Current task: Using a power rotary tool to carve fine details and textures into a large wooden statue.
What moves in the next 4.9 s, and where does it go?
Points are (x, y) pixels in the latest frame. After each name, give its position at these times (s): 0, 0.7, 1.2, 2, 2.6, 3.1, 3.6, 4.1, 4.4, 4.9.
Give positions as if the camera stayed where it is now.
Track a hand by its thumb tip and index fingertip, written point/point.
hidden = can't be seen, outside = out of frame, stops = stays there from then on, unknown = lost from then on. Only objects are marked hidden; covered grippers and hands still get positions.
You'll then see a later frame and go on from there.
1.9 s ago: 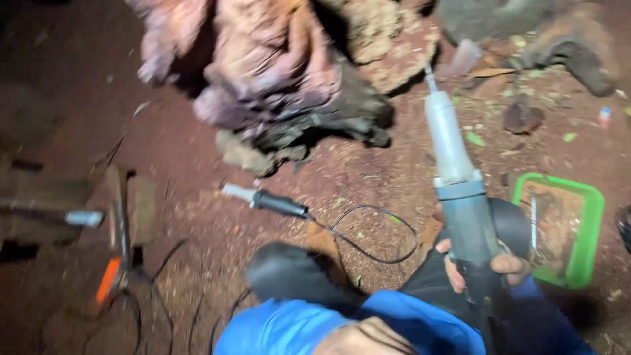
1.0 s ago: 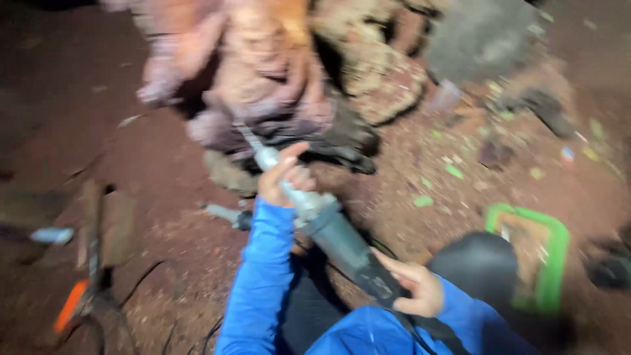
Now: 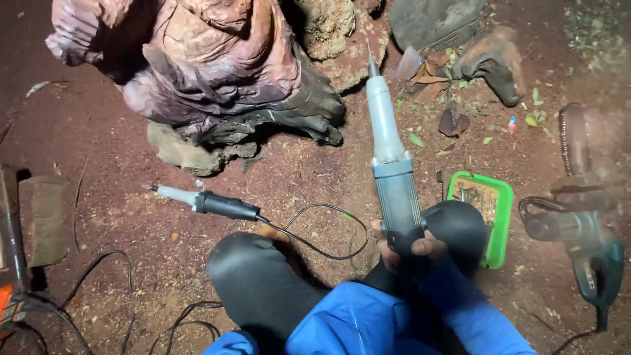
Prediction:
large gray-green rotary grinder with silver neck: (393, 170) (307, 165) (273, 135) (271, 136) (281, 141) (283, 140) (283, 142) (309, 150) (312, 143) (298, 128)
right hand: (415, 249)/(374, 225) (353, 242)/(333, 171) (320, 194)/(315, 145) (317, 196)/(312, 145) (326, 204)/(320, 157) (327, 198)/(319, 152) (325, 199)/(317, 156) (336, 202)/(329, 158) (359, 198)/(359, 155) (347, 180)/(343, 139)

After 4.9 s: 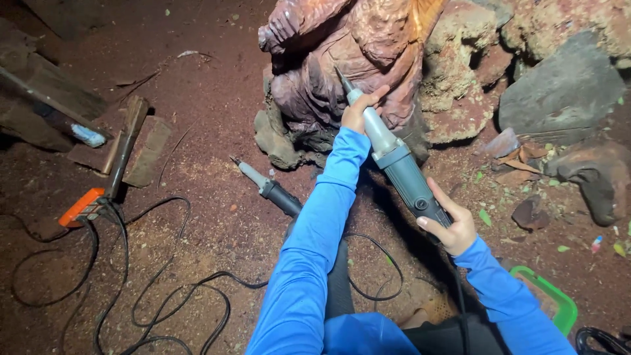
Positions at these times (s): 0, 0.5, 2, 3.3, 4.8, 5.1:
large gray-green rotary grinder with silver neck: (392, 157) (396, 159) (407, 191) (411, 195) (379, 164) (383, 165)
left hand: (380, 90)/(368, 93) (388, 97)/(388, 84) (397, 138)/(405, 131) (411, 138)/(412, 131) (378, 102)/(381, 97) (382, 102)/(383, 96)
right hand: (418, 219)/(431, 181) (422, 221)/(432, 185) (420, 246)/(428, 204) (421, 262)/(424, 212) (390, 215)/(405, 173) (393, 214)/(408, 170)

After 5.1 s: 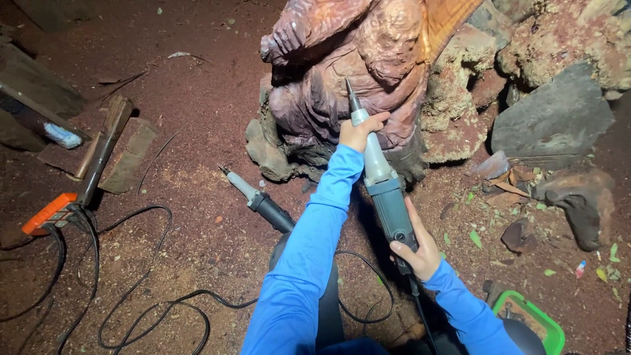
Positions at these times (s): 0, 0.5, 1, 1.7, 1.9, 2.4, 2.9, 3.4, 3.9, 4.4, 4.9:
large gray-green rotary grinder with silver neck: (384, 186) (386, 186) (390, 185) (372, 172) (372, 171) (362, 172) (363, 173) (376, 177) stops
left hand: (384, 120)/(385, 113) (382, 124)/(386, 111) (392, 121)/(387, 119) (379, 108)/(384, 106) (380, 108)/(385, 105) (375, 110)/(385, 97) (379, 107)/(382, 100) (386, 109)/(390, 104) (385, 113)/(390, 108) (389, 116)/(392, 113) (382, 114)/(386, 113)
right hand: (394, 240)/(411, 194) (395, 241)/(412, 197) (395, 244)/(414, 201) (376, 235)/(399, 190) (376, 234)/(398, 189) (364, 236)/(388, 194) (365, 235)/(388, 193) (378, 237)/(400, 194) (380, 241)/(403, 197) (377, 242)/(402, 198) (382, 239)/(406, 194)

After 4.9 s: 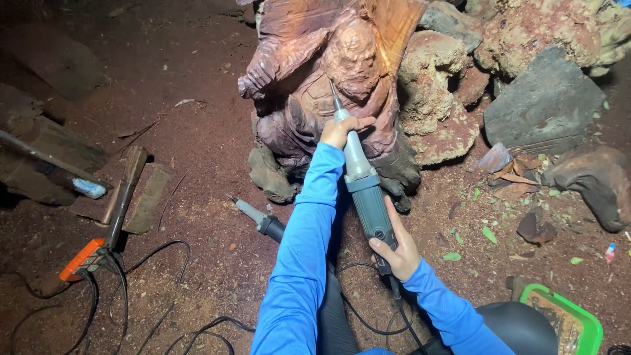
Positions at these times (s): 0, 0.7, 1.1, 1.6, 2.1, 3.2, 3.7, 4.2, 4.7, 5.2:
left hand: (360, 123)/(365, 122) (365, 125)/(370, 121) (359, 122)/(361, 123) (363, 116)/(360, 117) (370, 117)/(366, 117) (363, 127)/(368, 123) (367, 127)/(372, 124) (364, 135)/(369, 131) (363, 140)/(367, 139) (360, 141)/(363, 140)
right hand: (371, 237)/(388, 192) (372, 241)/(387, 198) (373, 237)/(388, 192) (371, 232)/(384, 188) (369, 236)/(385, 192) (365, 237)/(385, 197) (366, 237)/(385, 196) (347, 244)/(364, 214) (355, 243)/(368, 218) (354, 245)/(368, 220)

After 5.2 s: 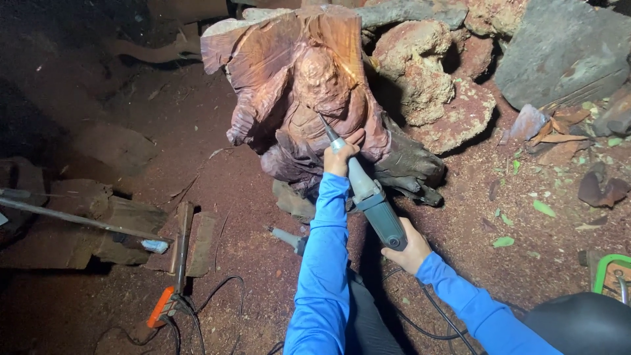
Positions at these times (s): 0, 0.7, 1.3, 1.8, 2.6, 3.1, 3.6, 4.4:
large gray-green rotary grinder with silver neck: (370, 198) (370, 200) (372, 200) (374, 200) (376, 196) (386, 190) (386, 191) (367, 194)
left hand: (356, 150)/(359, 148) (357, 148)/(360, 147) (358, 147)/(362, 147) (362, 146)/(364, 145) (365, 138)/(366, 130) (375, 130)/(370, 129) (376, 132)/(373, 133) (362, 140)/(353, 141)

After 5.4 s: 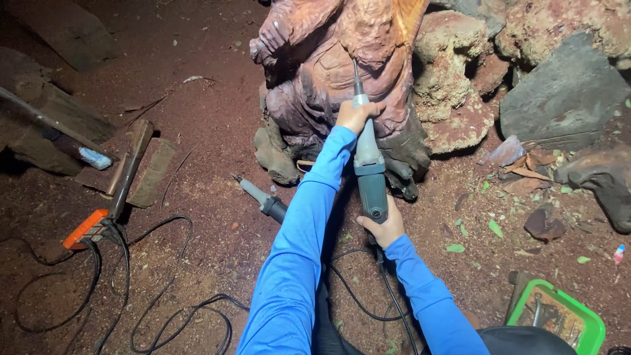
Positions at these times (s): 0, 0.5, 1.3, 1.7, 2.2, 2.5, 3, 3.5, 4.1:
large gray-green rotary grinder with silver neck: (370, 167) (368, 168) (371, 172) (371, 170) (382, 172) (401, 164) (396, 160) (398, 163) (399, 168)
left hand: (380, 110)/(375, 110) (380, 110)/(375, 111) (381, 114)/(381, 108) (378, 113)/(376, 113) (389, 112)/(387, 110) (396, 107)/(396, 94) (390, 105)/(392, 97) (394, 109)/(396, 96) (395, 114)/(394, 94)
right hand: (356, 217)/(374, 196) (354, 218)/(371, 199) (359, 221)/(374, 201) (361, 222)/(376, 202) (376, 225)/(390, 202) (405, 216)/(418, 185) (401, 213)/(413, 182) (402, 217)/(413, 187) (399, 219)/(410, 189)

